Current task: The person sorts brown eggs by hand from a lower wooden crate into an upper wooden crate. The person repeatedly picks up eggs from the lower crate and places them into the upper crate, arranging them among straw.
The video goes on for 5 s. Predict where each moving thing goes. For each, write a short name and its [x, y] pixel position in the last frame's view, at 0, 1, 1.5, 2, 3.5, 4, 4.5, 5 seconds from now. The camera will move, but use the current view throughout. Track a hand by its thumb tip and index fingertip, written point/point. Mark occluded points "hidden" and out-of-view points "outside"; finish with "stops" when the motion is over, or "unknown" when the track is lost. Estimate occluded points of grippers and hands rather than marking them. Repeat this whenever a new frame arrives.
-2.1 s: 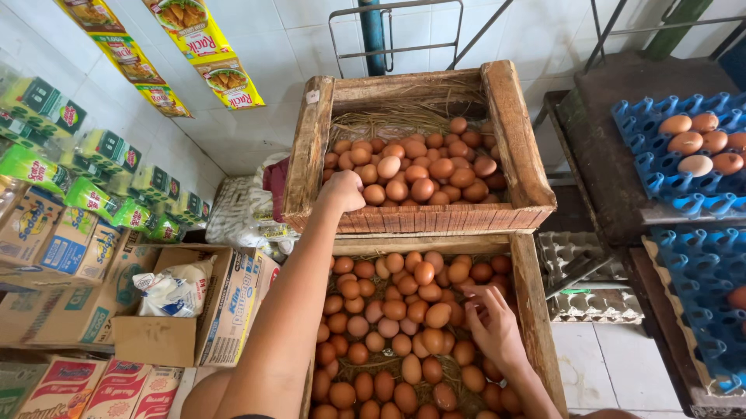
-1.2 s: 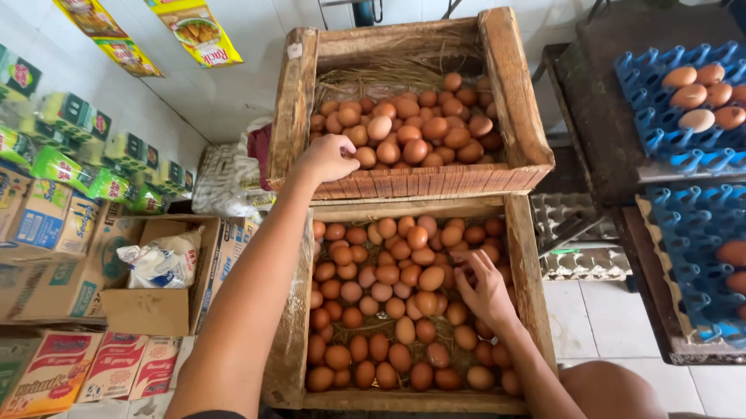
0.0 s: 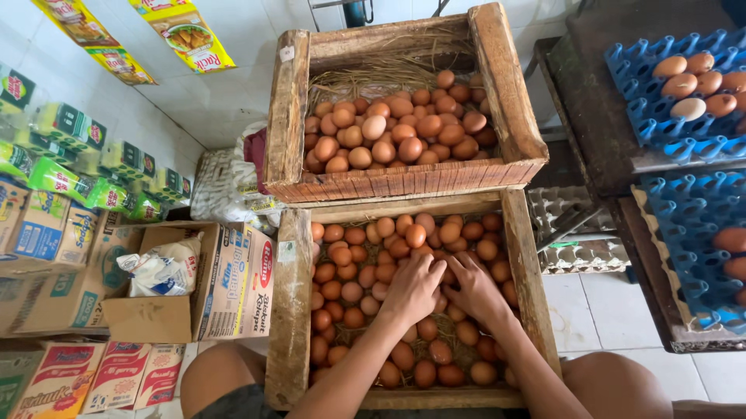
brown egg: [451, 276] [455, 138] [454, 146] [457, 149] [452, 147] hidden hidden hidden
tan egg: [435, 269] [379, 311] [382, 313] [384, 315] [401, 214] [450, 142] [453, 146] [456, 149]
left hand: [435, 288]/[443, 266] [384, 320]/[393, 296] [388, 322]/[396, 299] [389, 324]/[397, 302] [409, 223]/[416, 199] [441, 145]/[458, 139] [435, 146]/[453, 145] [441, 146]/[451, 145]
right hand: [443, 291]/[440, 260] [443, 144]/[459, 135] [449, 151]/[480, 124] [457, 153]/[478, 127] [452, 268]/[447, 263] [460, 268]/[453, 256] [476, 257]/[471, 247] [477, 260]/[470, 248]

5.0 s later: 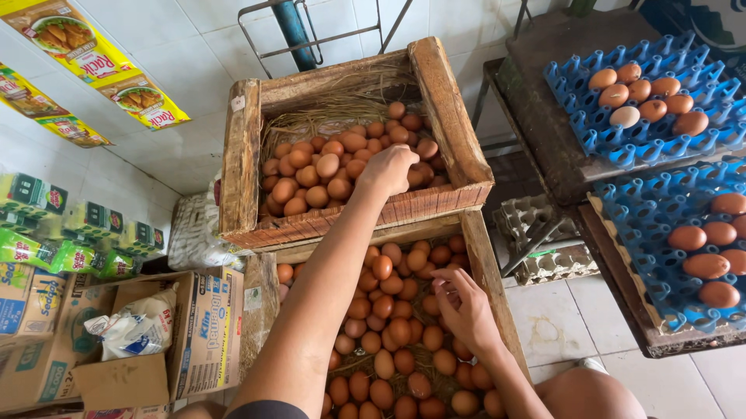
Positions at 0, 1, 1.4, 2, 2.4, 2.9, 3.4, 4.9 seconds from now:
brown egg: hidden hidden hidden [438, 296] [429, 271] [383, 155] [387, 128] [376, 130]
left hand: [398, 175]/[407, 173] [339, 356]/[342, 341] [331, 352]/[335, 331] [328, 344]/[335, 333] [335, 345]/[331, 341] [340, 337]/[333, 337] [339, 338]/[331, 340] [331, 330]/[326, 330]
right hand: [439, 288]/[431, 277] [431, 304]/[423, 290] [433, 320]/[430, 306] [433, 318]/[429, 299] [432, 260]/[418, 252] [381, 150]/[382, 146] [383, 136]/[385, 116] [381, 220]/[371, 199]

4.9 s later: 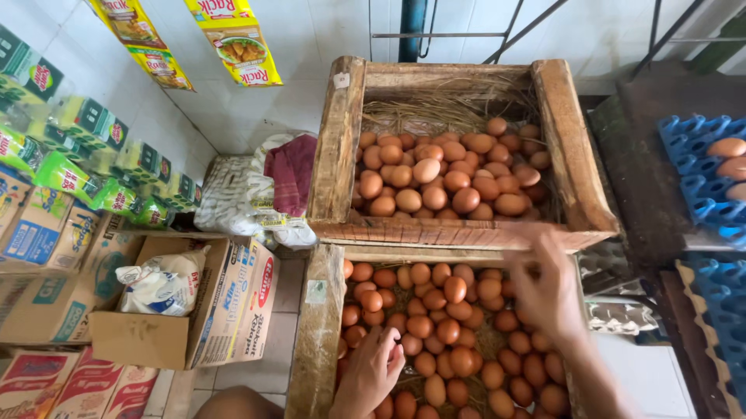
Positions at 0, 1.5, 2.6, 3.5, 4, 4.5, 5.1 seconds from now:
pinkish egg: [384, 339] [377, 142] [377, 142] [383, 165] stops
left hand: [400, 346]/[394, 345] [382, 164]/[382, 159] [383, 173]/[381, 137] [399, 358]/[405, 347] [394, 364]/[400, 353] [389, 369]/[401, 356] [402, 368]/[413, 354]
right hand: [513, 252]/[508, 227] [497, 343]/[486, 330] [493, 343]/[484, 327] [508, 344]/[498, 331] [513, 345]/[501, 330] [515, 346]/[498, 328] [468, 368]/[466, 346]

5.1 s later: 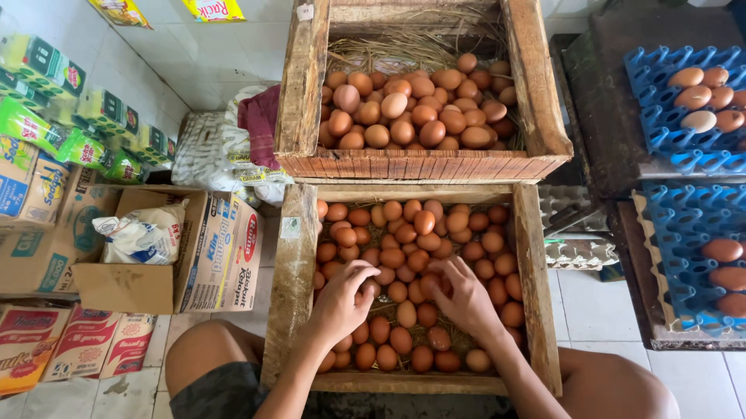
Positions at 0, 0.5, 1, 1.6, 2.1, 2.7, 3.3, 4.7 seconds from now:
reddish-brown egg: [392, 257] [393, 253] [394, 248] [385, 74] [385, 72] [382, 73] [392, 71] [394, 71]
brown egg: [430, 286] [430, 286] [430, 286] [430, 286] [430, 286] [430, 286] [430, 286] [487, 108]
left hand: [371, 288]/[381, 275] [389, 266]/[405, 249] [399, 261]/[399, 240] [383, 82]/[397, 69] [371, 75]/[388, 69] [368, 75]/[381, 72] [372, 75]/[388, 68] [383, 295]/[389, 288]
right hand: [432, 286]/[430, 267] [420, 297]/[432, 271] [419, 297]/[431, 276] [418, 294]/[427, 271] [419, 294]/[429, 269] [420, 295]/[429, 271] [420, 293]/[429, 271] [478, 118]/[489, 87]

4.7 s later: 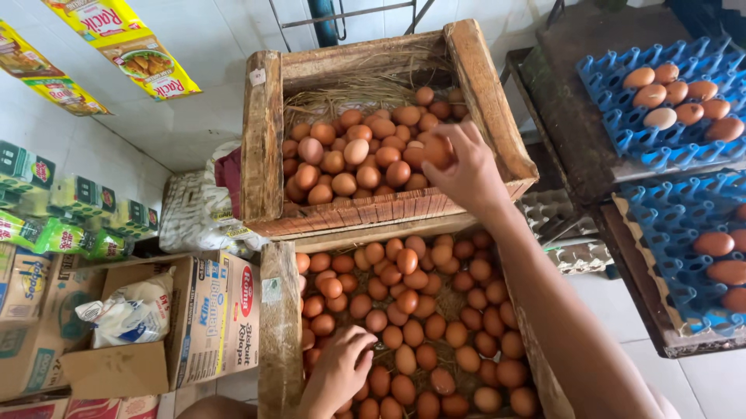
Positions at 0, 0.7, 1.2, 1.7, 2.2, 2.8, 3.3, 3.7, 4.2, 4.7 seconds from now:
brown egg: [437, 151] [418, 125] [416, 127] stops
pale beige egg: hidden hidden [367, 339] [367, 340] [363, 339] [321, 197] [332, 121] [334, 125] stops
left hand: [371, 350]/[376, 342] [369, 352]/[375, 336] [368, 351]/[366, 331] [369, 351]/[364, 333] [373, 353]/[365, 327] [331, 211]/[331, 191] [327, 123]/[339, 109] [331, 131]/[341, 115] [333, 135]/[339, 118] [328, 150]/[335, 131]
right hand: [430, 162]/[433, 132] [407, 136]/[422, 115] [412, 141]/[420, 116] [416, 303]/[415, 279] [451, 349]/[446, 319] [455, 349]/[445, 318] [453, 353]/[443, 319] [455, 344]/[444, 319] [457, 350]/[444, 317] [456, 358]/[446, 319]

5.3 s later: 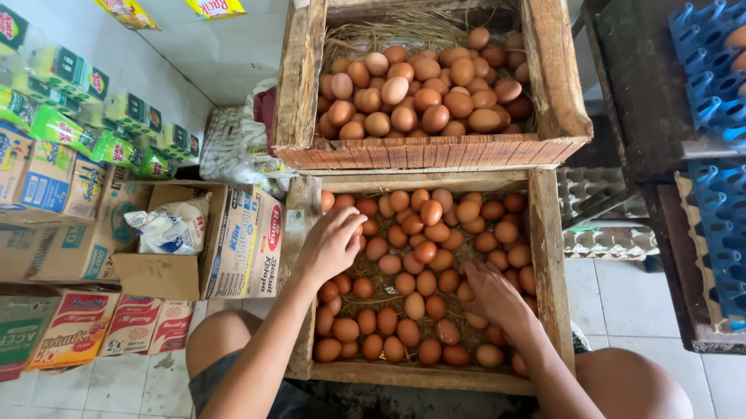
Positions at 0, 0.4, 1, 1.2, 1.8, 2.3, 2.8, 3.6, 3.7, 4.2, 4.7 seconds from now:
reddish-brown egg: [354, 224] [354, 223] [377, 189] [404, 122] [449, 73] [453, 70] [453, 75] stops
tan egg: [466, 291] [466, 291] [466, 291] [466, 291] [466, 291] [466, 291] [466, 291] [469, 285] [471, 284] [481, 241] [491, 125]
left hand: [354, 235]/[366, 220] [345, 243]/[360, 233] [376, 199]/[390, 183] [403, 135]/[412, 116] [445, 85]/[444, 76] [453, 80]/[451, 69] [455, 84]/[457, 61] [386, 285]/[390, 265] [385, 286]/[392, 264] [388, 283]/[401, 261] [389, 280]/[401, 259]
right hand: [467, 306]/[463, 275] [465, 306]/[464, 275] [466, 303]/[463, 273] [465, 303]/[463, 274] [466, 308]/[463, 277] [468, 304]/[462, 274] [468, 304]/[462, 275] [473, 301]/[463, 273] [471, 300]/[463, 276] [478, 256]/[471, 231] [480, 139]/[493, 107]

